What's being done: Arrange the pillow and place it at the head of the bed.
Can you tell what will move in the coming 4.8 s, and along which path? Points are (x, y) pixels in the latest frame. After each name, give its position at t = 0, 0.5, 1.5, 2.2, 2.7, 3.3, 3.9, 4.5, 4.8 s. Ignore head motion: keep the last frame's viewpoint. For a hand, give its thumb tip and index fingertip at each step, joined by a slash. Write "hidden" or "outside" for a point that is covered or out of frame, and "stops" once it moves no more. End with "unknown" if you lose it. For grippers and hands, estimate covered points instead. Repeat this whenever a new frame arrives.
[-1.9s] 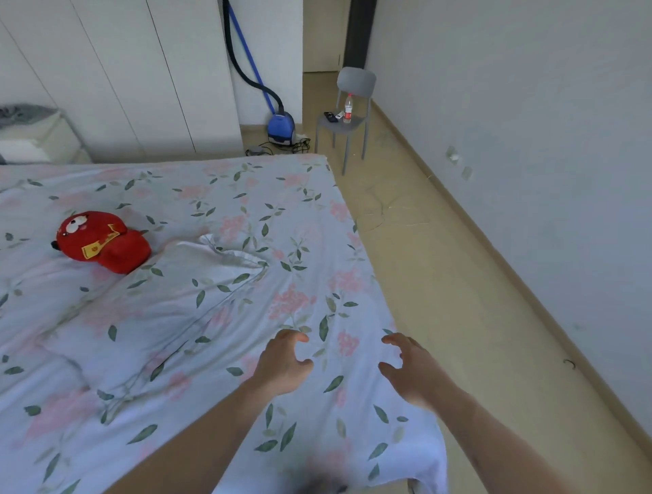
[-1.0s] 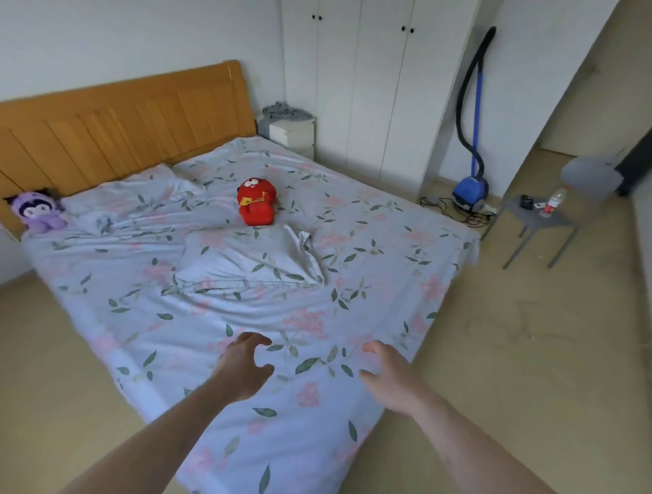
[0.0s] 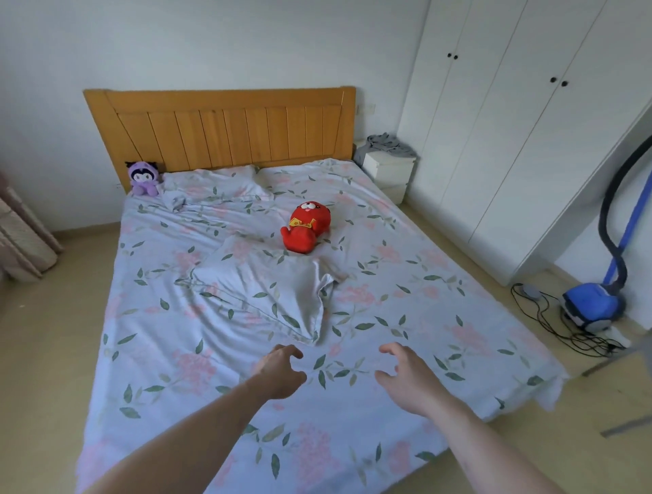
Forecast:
floral pillow: (263, 283) (263, 283) (264, 290) (342, 249) (438, 328) (450, 275) (470, 256) (481, 234) (461, 221)
left hand: (304, 374)/(301, 356) (333, 339)/(321, 331) (308, 303)/(306, 305) (377, 162)/(396, 158) (514, 207)/(530, 200) (532, 223)/(492, 250) (540, 195)/(514, 207) (568, 164)/(544, 158) (551, 150)/(539, 138)
right hand: (377, 366)/(380, 345) (408, 314)/(403, 302) (374, 291)/(368, 286) (435, 223)/(425, 244) (559, 254)/(555, 258) (597, 199)/(600, 190) (596, 173)/(595, 171) (573, 161)/(570, 175) (545, 152)/(532, 171)

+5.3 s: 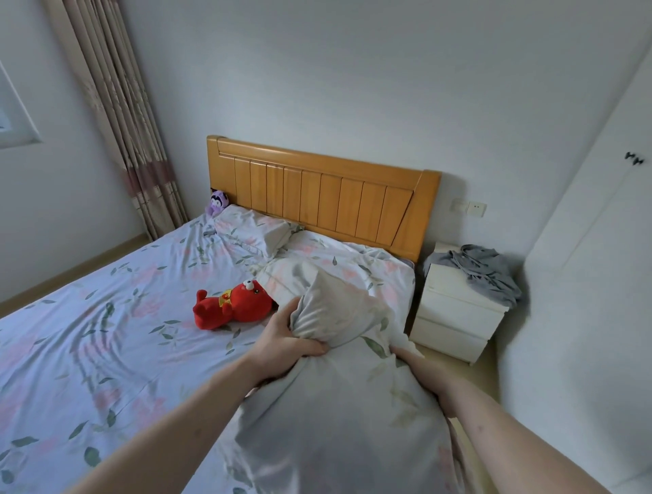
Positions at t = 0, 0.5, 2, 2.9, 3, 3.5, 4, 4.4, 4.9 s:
floral pillow: (341, 392) (414, 309) (361, 214) (343, 274) stops
left hand: (323, 350)/(318, 309) (370, 270)/(364, 274) (353, 218)/(343, 222) (336, 286)/(331, 288) (337, 284)/(331, 290) (329, 271)/(329, 283) (329, 273)/(329, 282) (327, 278)/(328, 285) (328, 276)/(328, 292)
right hand: (384, 344)/(393, 367) (432, 277)/(434, 270) (373, 207)/(374, 205) (335, 269)/(330, 262) (332, 259)/(327, 251) (352, 254)/(351, 250) (359, 257)/(361, 255) (349, 276)/(342, 271) (341, 275)/(333, 269)

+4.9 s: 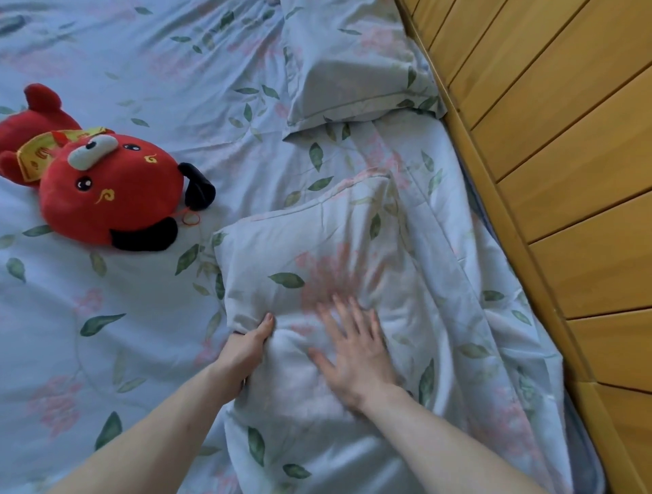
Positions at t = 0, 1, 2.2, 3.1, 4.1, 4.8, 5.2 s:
floral pillow: (334, 346) (333, 335) (337, 368) (339, 358) (406, 225) (403, 221) (393, 223)
left hand: (278, 308)/(269, 326) (281, 310)/(265, 319) (270, 363)/(285, 379) (302, 399)/(276, 362) (377, 211)/(334, 196) (369, 222)/(368, 208) (361, 290)/(340, 262)
right hand: (312, 343)/(325, 298) (392, 272)/(414, 242) (358, 348)/(382, 308) (426, 384)/(458, 382) (485, 215)/(516, 202) (485, 220)/(479, 196) (468, 275)/(486, 256)

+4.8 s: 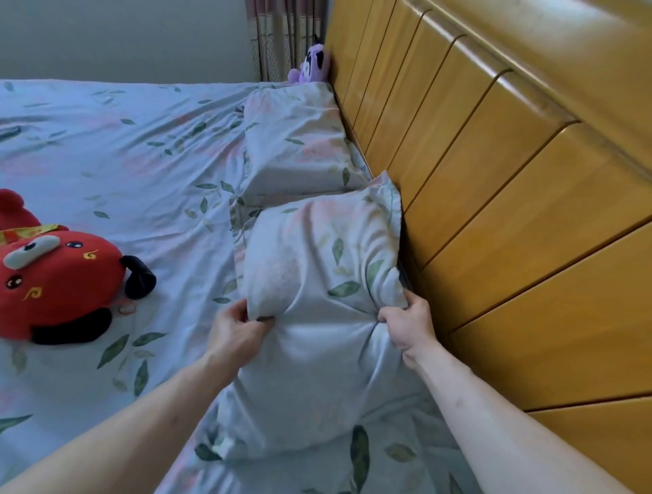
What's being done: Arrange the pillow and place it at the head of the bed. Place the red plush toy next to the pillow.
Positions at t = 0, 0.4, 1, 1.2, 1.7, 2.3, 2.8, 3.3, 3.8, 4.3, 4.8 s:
red plush toy: (49, 275) (49, 275) (49, 275) (49, 275) (49, 275) (9, 280) outside outside outside outside hidden
left hand: (273, 322)/(275, 308) (274, 389)/(261, 356) (156, 476)/(134, 418) outside outside/(1, 344) (12, 327)/(17, 326) outside outside outside outside outside
right hand: (383, 319)/(373, 298) (385, 369)/(408, 346) outside/(306, 447) outside/(209, 465) outside outside (104, 455)/(122, 459) outside outside outside outside

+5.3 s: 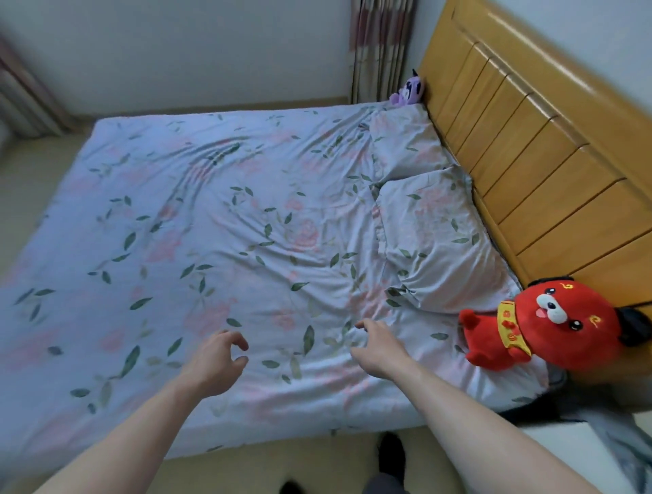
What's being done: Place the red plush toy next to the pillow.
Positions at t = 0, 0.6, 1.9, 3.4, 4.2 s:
left hand: (246, 354)/(246, 346) (126, 365)/(129, 357) outside outside outside
right hand: (353, 347)/(356, 326) (253, 348)/(259, 327) outside outside outside

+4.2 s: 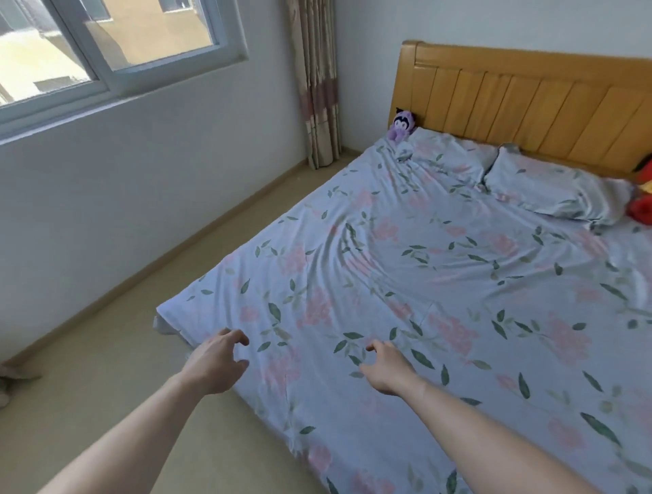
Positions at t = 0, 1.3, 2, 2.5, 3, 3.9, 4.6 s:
floral bed sheet: (438, 295) (438, 295) (328, 262) (315, 263) (301, 271) (283, 287) (272, 289)
left hand: (248, 359)/(248, 341) (257, 288)/(268, 280) (250, 284)/(255, 288) (246, 288)/(246, 283) (212, 292)/(216, 295) (183, 314)/(183, 319) (169, 319)/(168, 322)
right hand: (360, 364)/(368, 346) (287, 307)/(303, 304) (295, 314)/(290, 311) (265, 307)/(273, 306) (260, 315)/(258, 317) (228, 339)/(227, 338) (218, 343)/(216, 341)

